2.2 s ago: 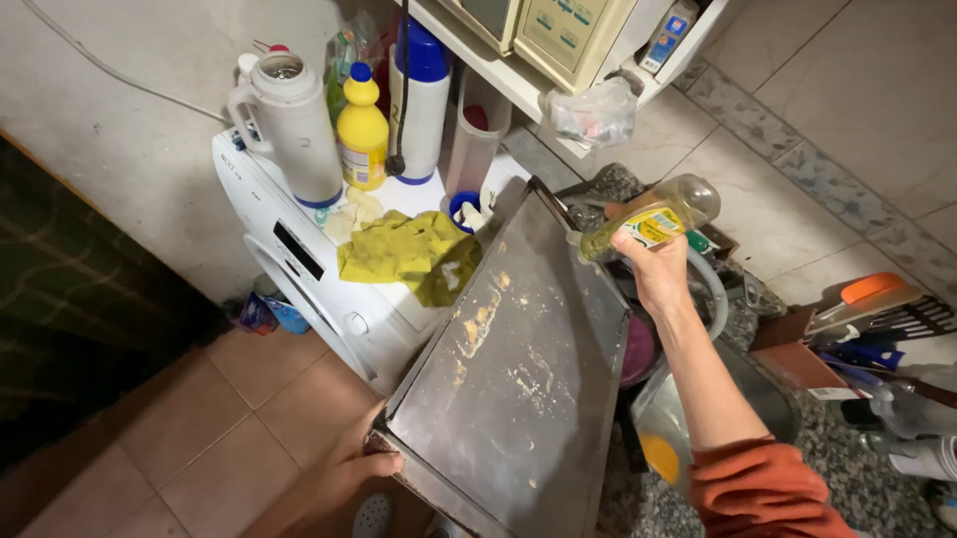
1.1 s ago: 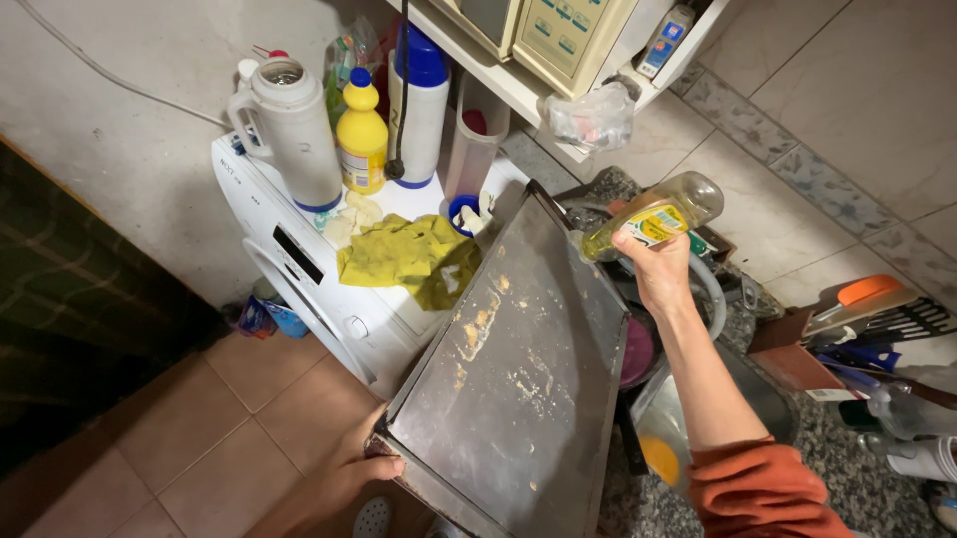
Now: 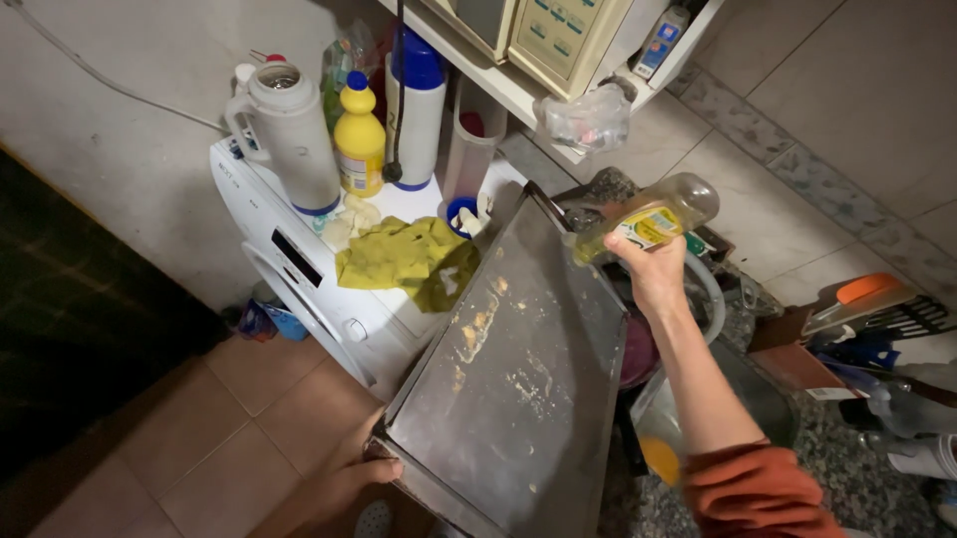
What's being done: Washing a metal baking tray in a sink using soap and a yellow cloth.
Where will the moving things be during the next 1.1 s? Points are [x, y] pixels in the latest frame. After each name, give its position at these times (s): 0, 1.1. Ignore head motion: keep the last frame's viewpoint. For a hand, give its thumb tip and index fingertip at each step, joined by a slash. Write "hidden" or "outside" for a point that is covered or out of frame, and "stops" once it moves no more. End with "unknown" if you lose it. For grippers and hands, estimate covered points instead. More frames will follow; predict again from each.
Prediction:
clear bottle of yellow dish soap: [649, 220] [685, 250]
left hand: [395, 468]/[411, 415] [395, 464]/[410, 436]
right hand: [609, 238]/[628, 214] [644, 263]/[663, 233]

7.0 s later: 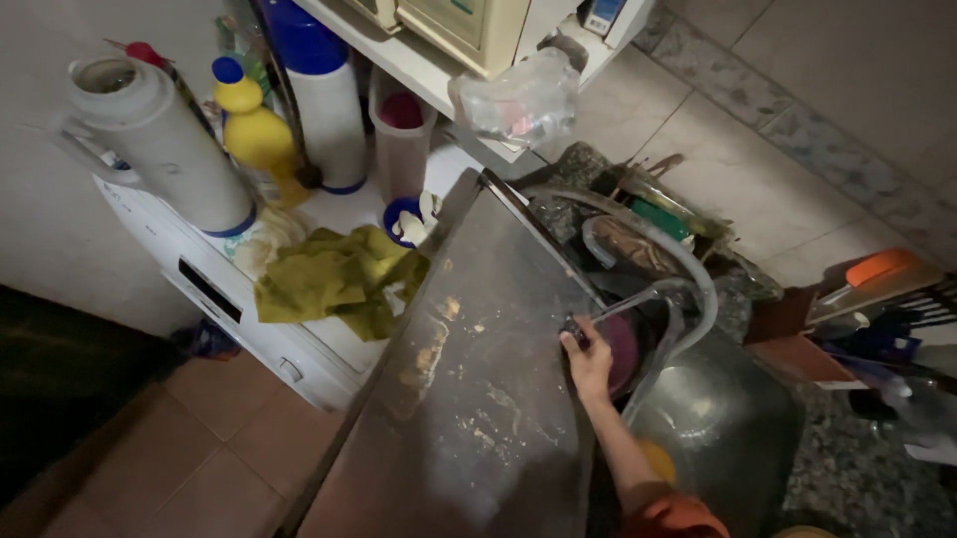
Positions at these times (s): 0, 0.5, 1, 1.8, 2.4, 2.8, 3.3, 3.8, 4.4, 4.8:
steel wool scrubber: [573, 330] [548, 310] [542, 329] [478, 310] [532, 283] [595, 318] [553, 310] [568, 318] [555, 326] [572, 322]
right hand: [564, 335]/[574, 317] [558, 301]/[562, 300] [544, 325]/[550, 323] [477, 296]/[479, 293] [529, 278]/[529, 268] [590, 316]/[593, 312] [560, 322]/[556, 301] [577, 332]/[569, 308] stops

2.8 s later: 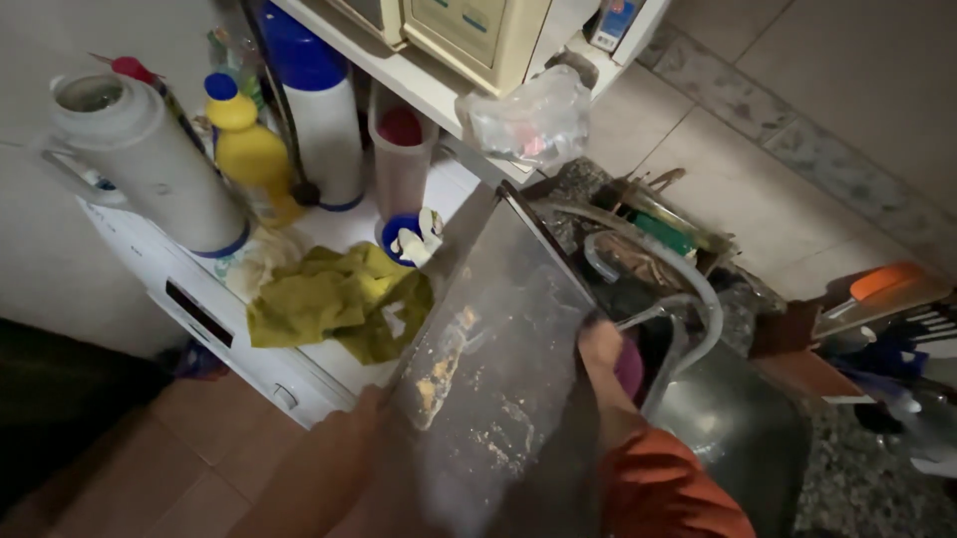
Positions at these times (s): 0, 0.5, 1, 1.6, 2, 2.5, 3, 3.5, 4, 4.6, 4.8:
metal baking tray: [486, 400] [486, 403] [491, 409] [486, 417] [484, 418] [493, 417] [478, 417] [479, 427] [480, 432] [493, 430] [498, 431]
steel wool scrubber: [592, 324] [553, 318] [567, 325] [555, 334] [572, 330] [506, 283] [473, 437] [401, 497] [546, 405] outside [586, 499]
left hand: [366, 425]/[370, 412] [371, 424]/[368, 414] [380, 421]/[371, 414] [375, 424]/[371, 419] [375, 428]/[371, 421] [389, 423]/[378, 416] [389, 402]/[383, 407] [380, 397]/[382, 404] [383, 409]/[385, 413] [392, 404]/[386, 400] [391, 403]/[382, 407]
right hand: [588, 322]/[590, 318] [560, 330]/[556, 309] [577, 340]/[568, 315] [569, 342]/[559, 317] [574, 342]/[563, 314] [511, 287]/[501, 266] [490, 445]/[466, 430] [405, 496]/[391, 487] [543, 419]/[537, 405] outside [584, 534]/[595, 477]

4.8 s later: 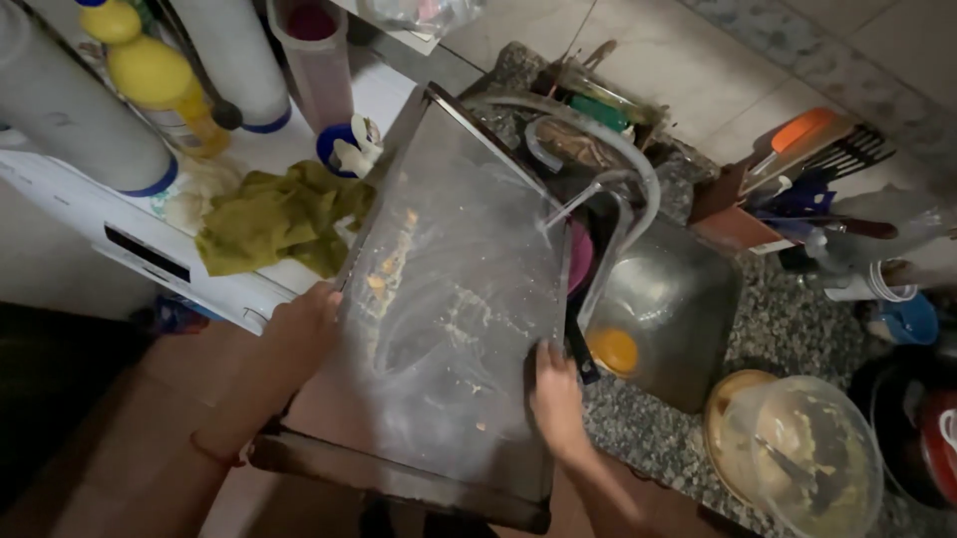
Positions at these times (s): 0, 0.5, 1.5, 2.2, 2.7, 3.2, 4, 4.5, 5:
metal baking tray: [446, 306] [447, 287] [434, 294] [438, 295] [435, 290] [440, 288] [427, 286] stops
steel wool scrubber: [541, 359] [554, 235] [470, 204] [495, 192] [477, 185] [451, 127] [417, 124] [404, 159] [406, 179]
left hand: [335, 296]/[329, 303] [329, 326]/[331, 314] [332, 321]/[322, 325] [330, 327]/[324, 317] [335, 317]/[324, 314] [355, 339]/[321, 311] [353, 328]/[322, 302] [358, 324]/[323, 297] [360, 327]/[322, 286]
right hand: [543, 387]/[547, 339] [553, 245]/[552, 230] [484, 213]/[470, 189] [504, 205]/[490, 176] [487, 207]/[472, 177] [458, 142]/[446, 115] [417, 124]/[412, 115] [391, 160]/[394, 153] [392, 174]/[397, 168]

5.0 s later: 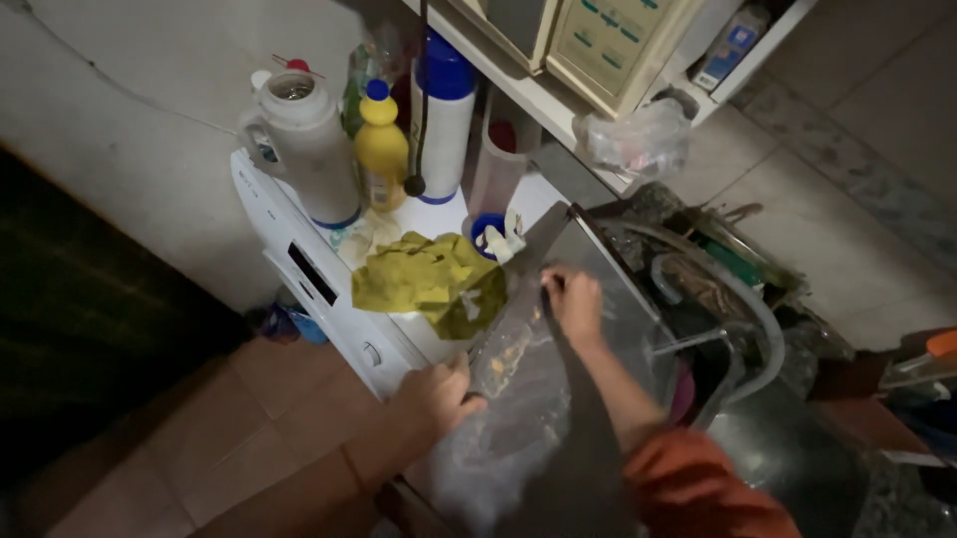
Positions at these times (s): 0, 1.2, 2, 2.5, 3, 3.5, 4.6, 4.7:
metal baking tray: [556, 392] [538, 404] [549, 407] [552, 404] [546, 400] [547, 409] [564, 415] [564, 410]
steel wool scrubber: [553, 287] [515, 359] [589, 325] [555, 338] [503, 373] [495, 381] [634, 496] [612, 505]
left hand: [483, 407]/[460, 358] [468, 365]/[458, 366] [448, 394]/[461, 403] [437, 397]/[457, 390] [400, 389]/[459, 375] [399, 382]/[456, 373] [444, 416]/[434, 413] [449, 416]/[449, 382]
right hand: [543, 279]/[547, 275] [513, 354]/[514, 348] [578, 322]/[589, 307] [543, 334]/[542, 319] [497, 370]/[493, 351] [482, 378]/[486, 368] [626, 495]/[629, 485] [612, 499]/[612, 489]

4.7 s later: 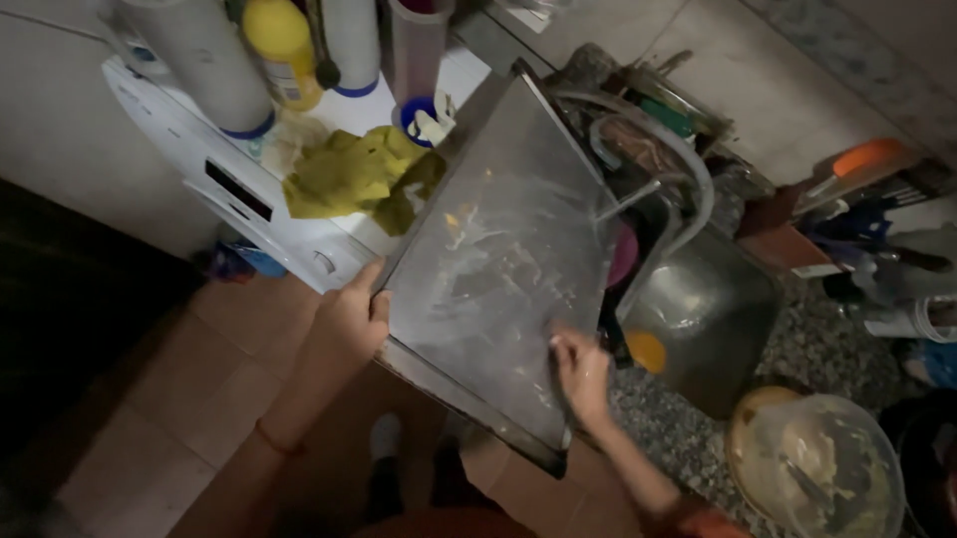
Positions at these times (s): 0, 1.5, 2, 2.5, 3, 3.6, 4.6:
metal baking tray: [501, 266] [505, 257] [508, 251] stops
steel wool scrubber: [561, 347] [567, 378] [553, 359] [567, 318] [574, 294] [568, 279] [537, 261]
right hand: [560, 342]/[560, 334] [574, 379]/[572, 367] [559, 369]/[552, 356] [567, 323]/[563, 315] [579, 298]/[572, 296] [567, 285]/[565, 280] [541, 273]/[535, 265]

